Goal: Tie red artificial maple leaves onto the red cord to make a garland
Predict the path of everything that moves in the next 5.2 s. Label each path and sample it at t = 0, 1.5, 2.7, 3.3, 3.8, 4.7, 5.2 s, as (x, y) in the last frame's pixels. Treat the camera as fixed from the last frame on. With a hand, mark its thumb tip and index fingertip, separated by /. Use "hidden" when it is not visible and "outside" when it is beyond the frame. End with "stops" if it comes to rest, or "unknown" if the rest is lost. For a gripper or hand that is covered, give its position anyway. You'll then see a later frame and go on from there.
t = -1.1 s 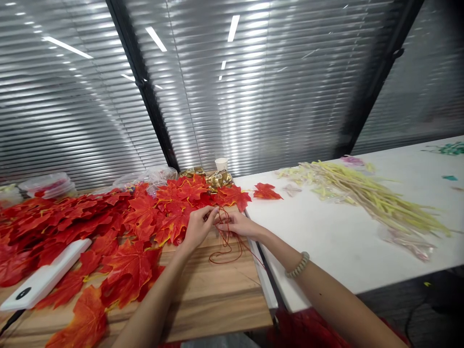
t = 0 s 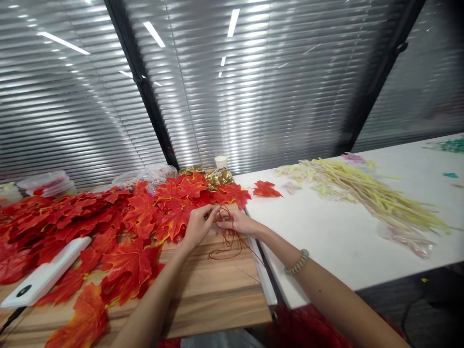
red cord: (226, 239) (218, 232) (219, 232) (222, 233) stops

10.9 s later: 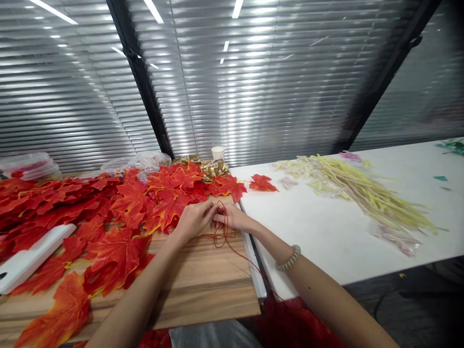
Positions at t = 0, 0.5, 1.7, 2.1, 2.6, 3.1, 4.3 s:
red cord: (223, 229) (223, 229) (214, 230) (213, 230) (213, 230) (216, 229) (219, 229)

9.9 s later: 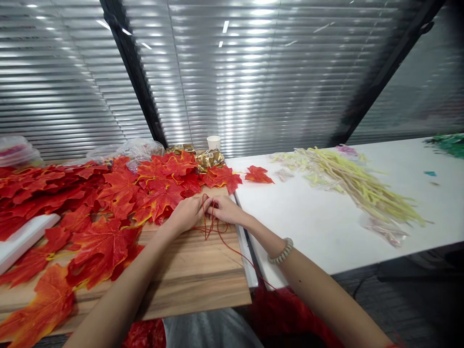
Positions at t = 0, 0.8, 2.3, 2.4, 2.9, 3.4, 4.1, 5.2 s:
red cord: (211, 221) (206, 220) (225, 200) (237, 194) (270, 177) (288, 173) (283, 175) (239, 196)
left hand: (211, 201)/(205, 208) (209, 196)/(207, 202) (205, 193)/(207, 194) (205, 193)/(206, 196) (201, 191)/(194, 201) (197, 190)/(188, 202) (196, 192)/(189, 203) (197, 194)/(192, 204)
right hand: (208, 209)/(207, 214) (205, 204)/(200, 207) (215, 182)/(214, 195) (226, 173)/(224, 184) (252, 159)/(251, 167) (275, 157)/(274, 164) (294, 153)/(289, 158) (243, 168)/(239, 175)

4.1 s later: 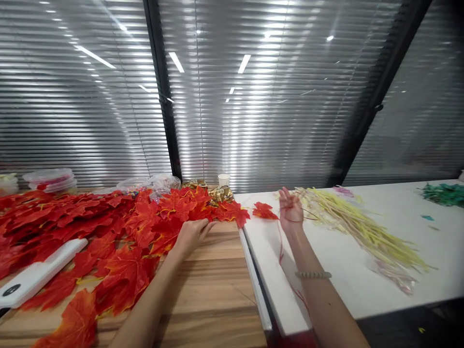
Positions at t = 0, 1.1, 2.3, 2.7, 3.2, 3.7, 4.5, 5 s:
red cord: (289, 213) (251, 230) (235, 240) (224, 254) (227, 256) (225, 256) (226, 252) (222, 252)
left hand: (213, 224)/(206, 234) (215, 226)/(209, 235) (212, 223)/(215, 227) (219, 225)/(222, 224) (223, 224)/(221, 226) (220, 219)/(224, 225) (208, 215)/(213, 222) (200, 211)/(205, 217)
right hand: (297, 194)/(292, 197) (254, 204)/(250, 210) (236, 213)/(230, 220) (221, 226)/(223, 240) (218, 230)/(217, 240) (221, 227)/(219, 238) (221, 229)/(221, 241) (219, 233)/(221, 246)

